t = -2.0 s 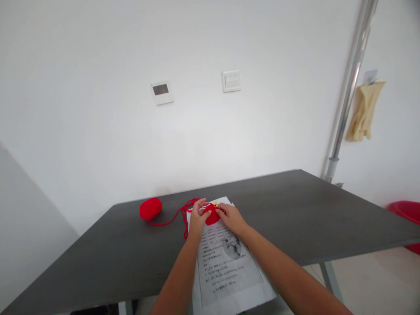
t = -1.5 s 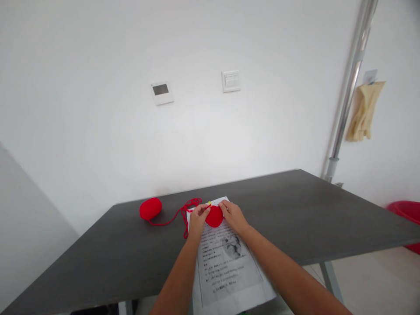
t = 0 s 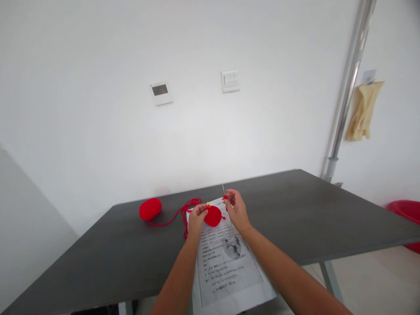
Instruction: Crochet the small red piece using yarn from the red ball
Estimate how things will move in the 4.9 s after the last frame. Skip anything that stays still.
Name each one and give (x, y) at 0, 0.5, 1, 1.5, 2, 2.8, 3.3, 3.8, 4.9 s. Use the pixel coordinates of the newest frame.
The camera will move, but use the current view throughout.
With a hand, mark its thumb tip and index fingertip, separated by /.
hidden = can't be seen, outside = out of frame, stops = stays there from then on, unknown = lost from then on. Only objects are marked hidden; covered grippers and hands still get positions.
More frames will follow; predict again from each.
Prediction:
thin metal crochet hook: (224, 192) (216, 198) (218, 196) (221, 197) (222, 204) hidden hidden hidden hidden
left hand: (209, 210)/(207, 206) (210, 210)/(208, 206) (210, 209)/(208, 207) (210, 210)/(210, 207) (210, 210)/(208, 207) (210, 206)/(207, 208) (211, 204)/(211, 214) (207, 203)/(211, 210) (211, 207)/(211, 214)
right hand: (226, 200)/(227, 192) (223, 205)/(221, 202) (227, 204)/(219, 203) (222, 203)/(221, 195) (220, 208)/(219, 207) (217, 205)/(219, 215) (218, 202)/(217, 211) (217, 203)/(215, 214) (213, 208)/(212, 214)

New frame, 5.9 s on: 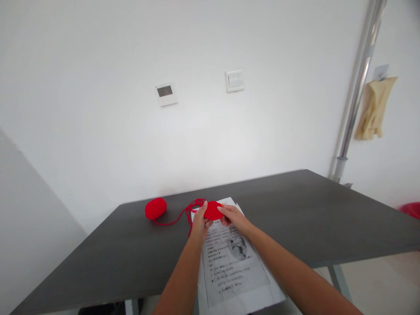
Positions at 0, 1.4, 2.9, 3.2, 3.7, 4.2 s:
small red crocheted piece with yellow marker: (213, 210) (213, 206) (220, 208) (218, 209) (217, 208) (221, 214)
left hand: (208, 201)/(209, 213) (220, 211)/(218, 210) (215, 205)/(217, 216) (211, 203)/(213, 216) (212, 203)/(211, 219) (217, 206)/(218, 216)
right hand: (218, 206)/(222, 218) (220, 204)/(225, 212) (223, 200)/(225, 210) (217, 210)/(218, 216) (219, 205)/(219, 213) (222, 202)/(222, 212)

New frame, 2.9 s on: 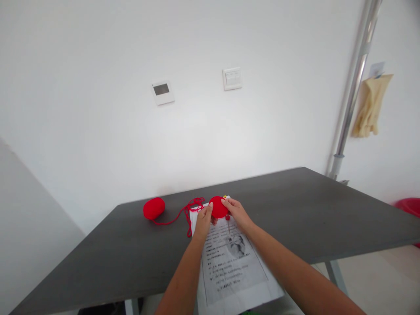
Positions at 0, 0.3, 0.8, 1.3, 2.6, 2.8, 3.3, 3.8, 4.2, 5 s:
left hand: (214, 203)/(216, 215) (210, 202)/(212, 215) (210, 201)/(210, 217) (215, 204)/(217, 215) (217, 202)/(219, 213) (218, 202)/(219, 215) (223, 209)/(224, 222) (218, 206)/(216, 223) (225, 212)/(222, 221) (222, 209)/(222, 216)
right hand: (222, 199)/(224, 208) (215, 209)/(216, 215) (218, 204)/(218, 211) (221, 201)/(221, 211) (223, 197)/(220, 209) (225, 194)/(222, 209) (228, 193)/(228, 208) (230, 192)/(226, 198) (223, 198)/(224, 207) (226, 196)/(226, 208)

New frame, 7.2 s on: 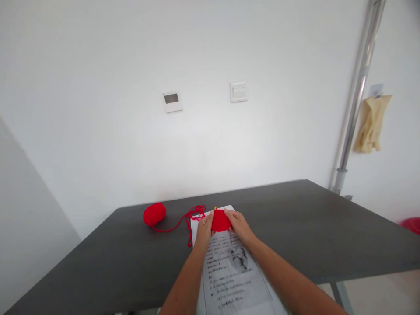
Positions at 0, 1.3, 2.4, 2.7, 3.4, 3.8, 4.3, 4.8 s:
left hand: (214, 211)/(217, 226) (214, 210)/(214, 226) (228, 225)/(226, 232) (228, 225)/(224, 233) (222, 217)/(219, 227) (225, 222)/(222, 226) (226, 225)/(224, 226) (220, 216)/(220, 221)
right hand: (225, 209)/(226, 223) (226, 208)/(227, 221) (228, 206)/(226, 219) (225, 209)/(227, 219) (226, 208)/(226, 217) stops

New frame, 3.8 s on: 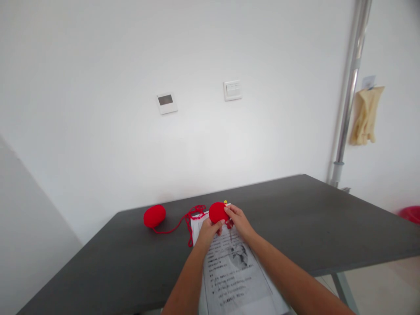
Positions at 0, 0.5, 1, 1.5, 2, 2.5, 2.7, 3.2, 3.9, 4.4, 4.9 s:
left hand: (224, 220)/(222, 225) (226, 223)/(224, 224) (219, 214)/(219, 220) (221, 217)/(220, 221) (216, 213)/(216, 217) (216, 213)/(217, 215) (216, 213)/(216, 213) (219, 216)/(219, 218) (216, 213)/(216, 211) (216, 215)/(216, 214) (218, 217)/(217, 214)
right hand: (224, 207)/(225, 214) (226, 207)/(226, 214) (227, 205)/(228, 213) (224, 211)/(224, 208) (224, 212)/(222, 208) (225, 210)/(223, 208) (224, 211)/(221, 209) (223, 213)/(221, 209) stops

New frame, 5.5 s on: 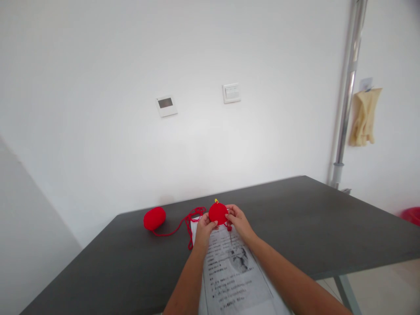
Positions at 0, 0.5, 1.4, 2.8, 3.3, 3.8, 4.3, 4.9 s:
left hand: (219, 221)/(216, 215) (213, 216)/(211, 214) (219, 218)/(220, 215) (210, 213)/(213, 216) (225, 223)/(223, 224) (219, 218)/(219, 218) stops
right hand: (225, 215)/(224, 210) (223, 214)/(224, 211) (222, 213)/(220, 216) (222, 215)/(223, 220) (226, 207)/(224, 213) (224, 214)/(222, 213) (225, 212)/(222, 208) (223, 215)/(221, 210)

